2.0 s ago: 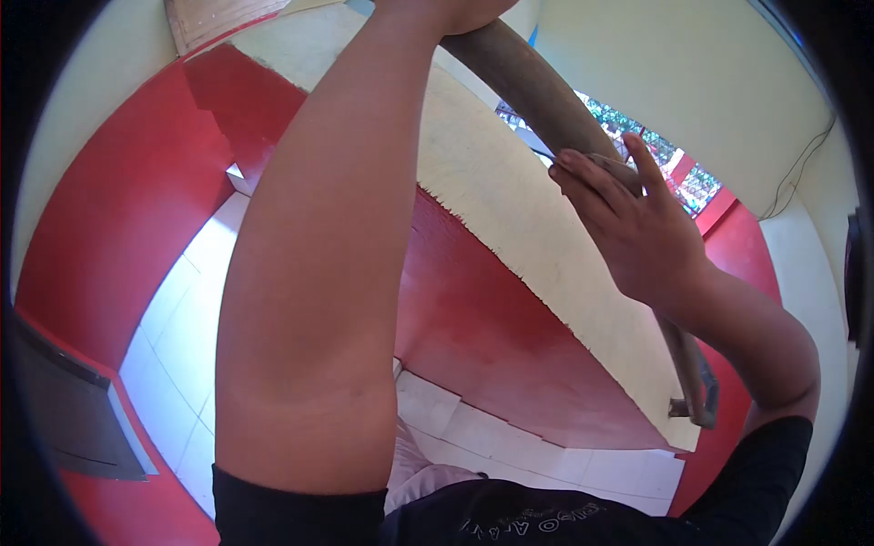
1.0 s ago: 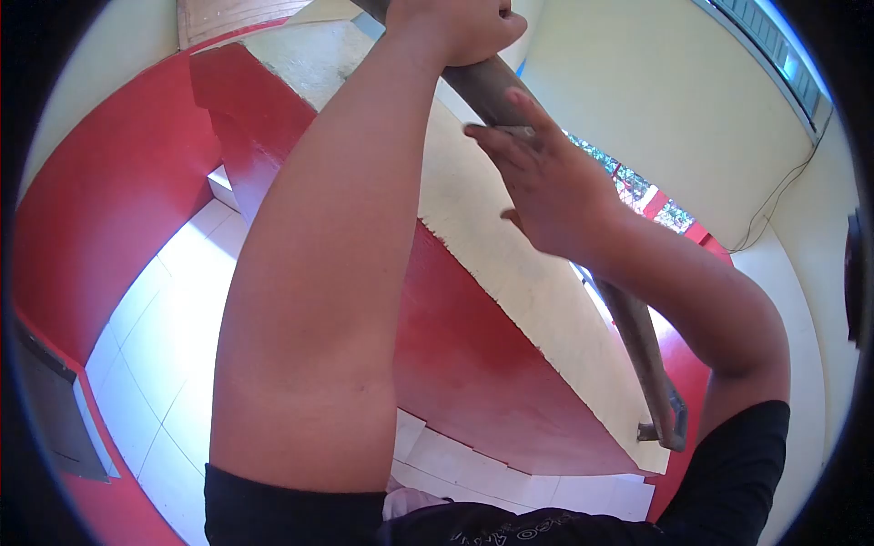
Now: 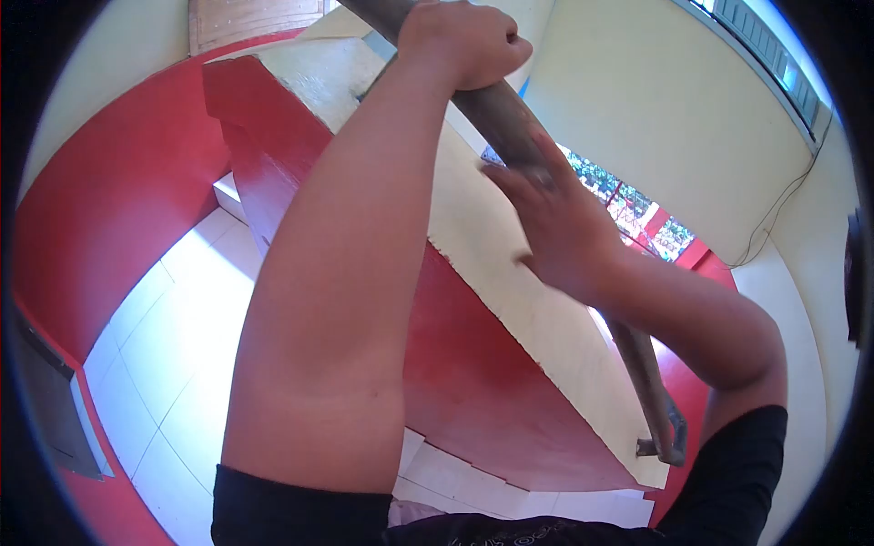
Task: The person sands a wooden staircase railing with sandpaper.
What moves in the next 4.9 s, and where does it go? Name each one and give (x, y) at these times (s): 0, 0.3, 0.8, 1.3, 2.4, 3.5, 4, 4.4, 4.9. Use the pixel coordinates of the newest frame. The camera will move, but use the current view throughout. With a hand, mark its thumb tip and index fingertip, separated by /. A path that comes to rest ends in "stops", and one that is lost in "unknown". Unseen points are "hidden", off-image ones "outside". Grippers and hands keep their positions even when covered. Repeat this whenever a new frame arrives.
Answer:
piece of sandpaper: (530, 177) (548, 209) (514, 162) (534, 176) (564, 204) (604, 302) (606, 303) (602, 304) (653, 407)
left hand: (516, 40)/(494, 44) (516, 41)/(494, 43) (516, 41)/(491, 43) (515, 40)/(490, 41) (513, 39)/(487, 37) (510, 36)/(484, 29) (512, 37)/(486, 30) (508, 36)/(483, 28) (501, 34)/(484, 37)
right hand: (521, 253)/(535, 209) (533, 258)/(547, 224) (527, 242)/(525, 190) (532, 262)/(522, 197) (537, 274)/(529, 209) (569, 339)/(579, 291) (571, 335)/(574, 289) (600, 324)/(593, 287) (655, 416)/(672, 406)

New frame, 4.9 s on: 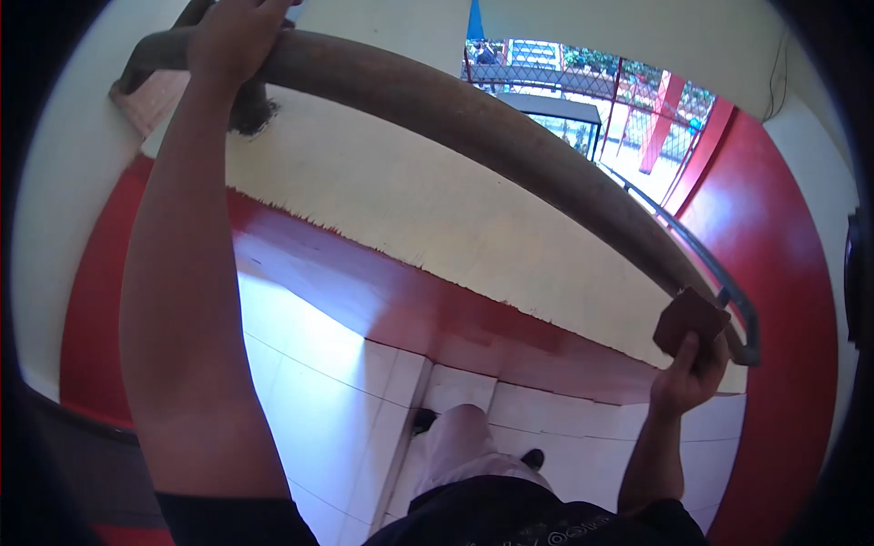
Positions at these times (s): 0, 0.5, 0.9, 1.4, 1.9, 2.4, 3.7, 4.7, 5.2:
piece of sandpaper: (690, 324) (646, 325) (646, 345) (524, 254) (472, 239) (465, 168) (440, 137) (421, 114) (530, 143)
left hand: outside/(284, 3) outside/(285, 0) outside/(289, 1) outside/(294, 0) outside/(303, 11) (298, 7)/(302, 17) (306, 7)/(304, 15) stops
right hand: (694, 336)/(714, 321) (636, 350)/(654, 340) (640, 367)/(663, 355) (543, 281)/(555, 242) (495, 250)/(499, 225) (561, 146)/(485, 148) (323, 208)/(431, 133) (327, 192)/(428, 110) (391, 185)/(508, 127)

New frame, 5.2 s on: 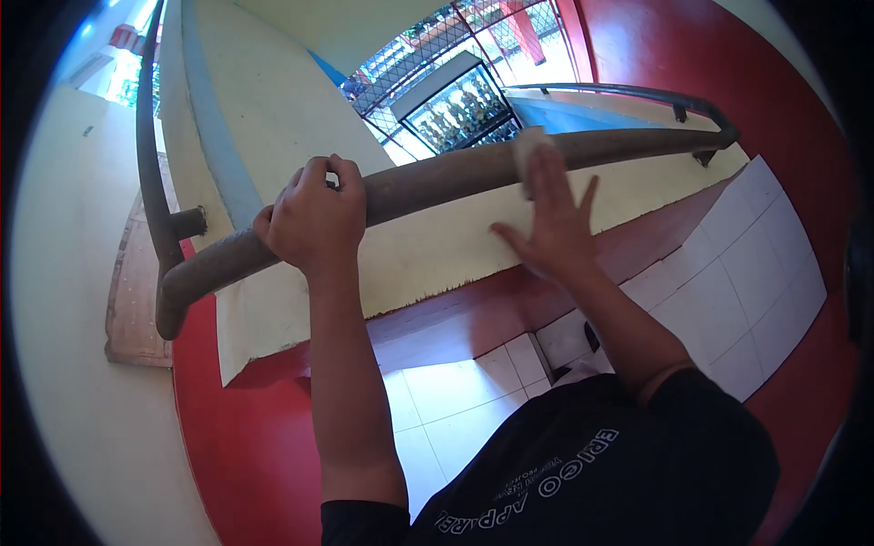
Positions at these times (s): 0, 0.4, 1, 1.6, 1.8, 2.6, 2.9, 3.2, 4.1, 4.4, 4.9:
piece of sandpaper: (534, 154) (548, 147) (429, 188) (452, 183) (399, 188) (694, 227) (670, 219) (533, 164) (537, 139) (439, 150) (408, 159)
right hand: (479, 231)/(516, 154) (511, 195)/(536, 141) (464, 223)/(434, 200) (459, 229)/(431, 202) (444, 226)/(416, 199) (700, 229)/(699, 213) (680, 226)/(676, 211) (537, 212)/(523, 176) (511, 154)/(501, 138) (440, 160)/(432, 155) (425, 169)/(415, 167)

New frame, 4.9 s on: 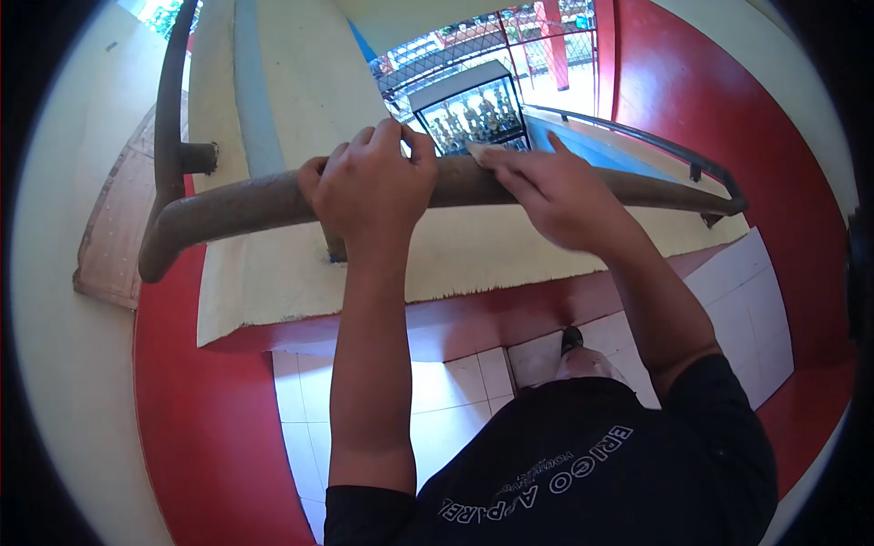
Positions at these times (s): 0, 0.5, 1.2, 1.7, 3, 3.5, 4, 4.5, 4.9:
piece of sandpaper: (485, 152) (466, 145) (510, 178) (526, 181) (476, 172) (528, 150) (528, 175) (365, 180) (380, 161)
left hand: (400, 132)/(390, 143) (398, 135)/(394, 138) (530, 224)/(520, 187) (497, 190)/(504, 176) (483, 190)/(487, 176) (536, 173)/(538, 161) (518, 192)/(522, 171) (417, 210)/(415, 179) (389, 198)/(388, 169)
right hand: (504, 168)/(486, 162) (483, 175)/(465, 150) (546, 208)/(542, 190) (552, 203)/(557, 156) (559, 210)/(565, 160) (558, 211)/(565, 162) (559, 210)/(567, 163) (561, 216)/(565, 159) (550, 201)/(552, 142)

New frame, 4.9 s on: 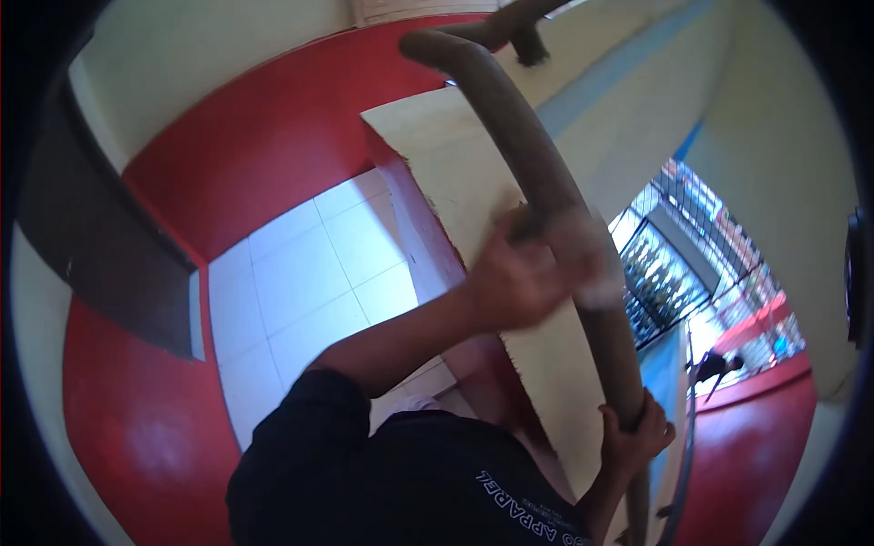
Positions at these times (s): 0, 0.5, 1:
piece of sandpaper: (590, 259) (527, 153) (586, 229)
left hand: (560, 279)/(585, 270) (510, 190)/(531, 166) (550, 225)/(574, 220)

